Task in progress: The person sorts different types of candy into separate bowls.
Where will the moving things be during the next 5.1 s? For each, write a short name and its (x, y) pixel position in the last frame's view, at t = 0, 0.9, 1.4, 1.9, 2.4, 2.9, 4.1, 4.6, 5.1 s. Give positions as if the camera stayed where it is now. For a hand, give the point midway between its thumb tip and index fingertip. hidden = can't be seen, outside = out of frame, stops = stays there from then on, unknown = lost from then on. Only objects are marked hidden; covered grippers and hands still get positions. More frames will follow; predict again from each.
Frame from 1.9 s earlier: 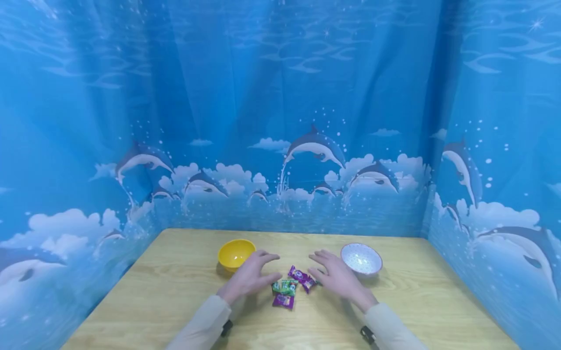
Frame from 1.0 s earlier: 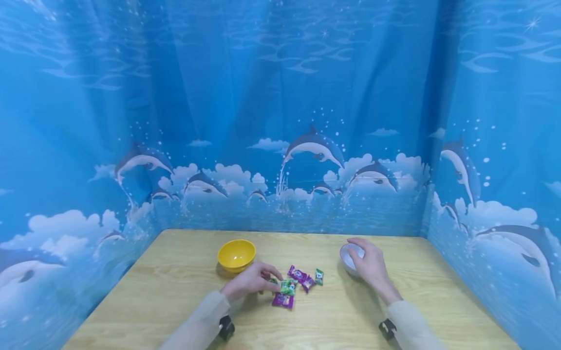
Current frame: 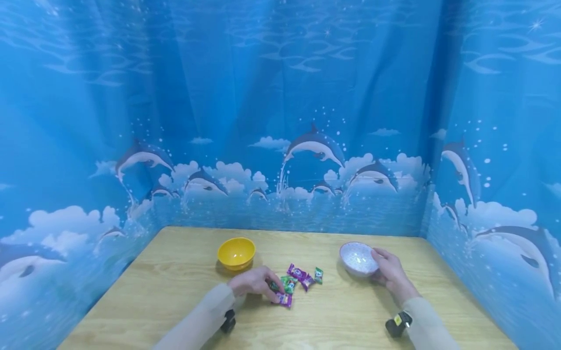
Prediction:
purple wrapped candy: (283, 300) (283, 300) (282, 299) (285, 286) (296, 275) (310, 264) (348, 253) (358, 265) (358, 265)
left hand: (280, 297) (279, 298) (279, 296) (284, 285) (296, 275) (308, 266) (344, 254) (345, 255) (331, 254)

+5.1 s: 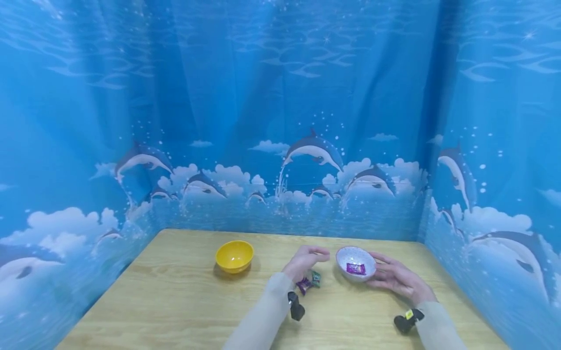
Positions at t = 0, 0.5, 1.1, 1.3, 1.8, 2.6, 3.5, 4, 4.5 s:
purple wrapped candy: (293, 276) (293, 276) (293, 276) (293, 276) (295, 278) (296, 276) (296, 272) (298, 264) (309, 261)
left hand: (329, 257) (307, 259) (295, 270) (296, 272) (295, 274) (295, 276) (296, 273) (298, 264) (309, 261)

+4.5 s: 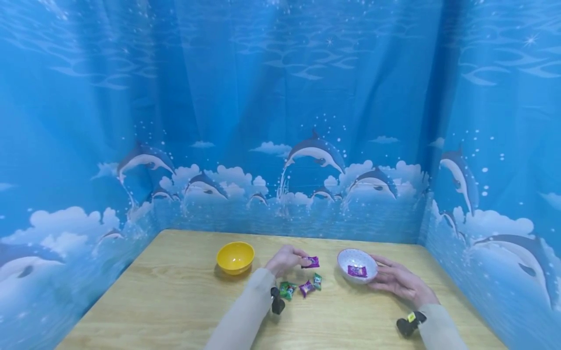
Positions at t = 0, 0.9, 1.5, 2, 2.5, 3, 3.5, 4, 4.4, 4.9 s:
purple wrapped candy: (310, 262) (333, 262) (347, 266) (349, 267) (356, 268) stops
left hand: (310, 262) (333, 263) (346, 266) (348, 266) (349, 264) (344, 264) (329, 260) (313, 260) (307, 272) (309, 284)

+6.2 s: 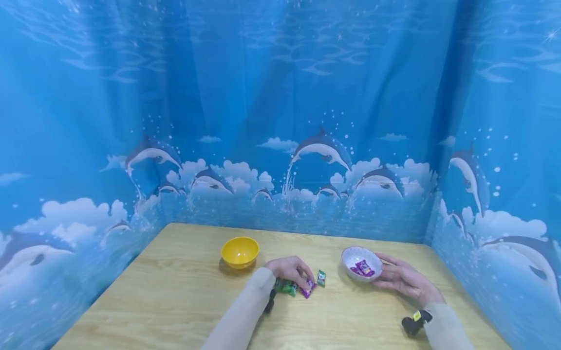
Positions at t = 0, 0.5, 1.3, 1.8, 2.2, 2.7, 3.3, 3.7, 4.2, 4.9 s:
purple wrapped candy: (309, 289) (307, 289) (309, 284) (315, 271) (321, 262) (336, 258) (349, 260) (351, 266) stops
left hand: (311, 287) (311, 287) (311, 279) (316, 266) (322, 257) (335, 252) (345, 254) (343, 254) (332, 251) (308, 247)

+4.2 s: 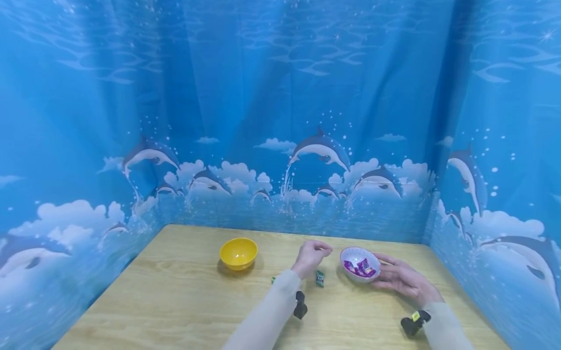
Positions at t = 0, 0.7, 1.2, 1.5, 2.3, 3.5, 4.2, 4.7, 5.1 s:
left hand: (330, 251) (306, 248) (281, 238) (268, 238) (242, 240) (221, 250) stops
right hand: (376, 263) (376, 263) (375, 262) (375, 262) (376, 263) (368, 254) (329, 269) (321, 279) (318, 281)

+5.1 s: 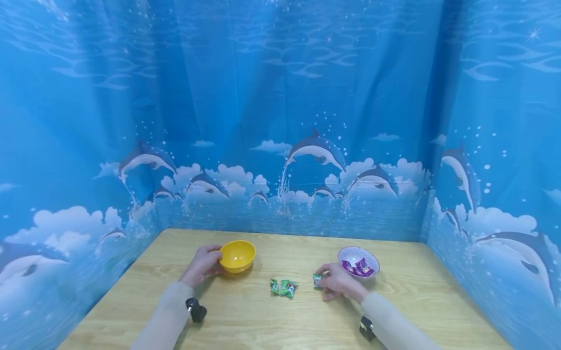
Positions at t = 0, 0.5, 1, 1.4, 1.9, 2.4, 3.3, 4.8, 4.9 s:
green wrapped candy: (317, 282) (317, 284) (312, 290) (305, 285) (292, 276) (275, 270) (252, 254) (240, 261) (240, 261)
right hand: (316, 282) (314, 284) (309, 288) (303, 282) (291, 274) (274, 267) (253, 251) (281, 266) (284, 269)

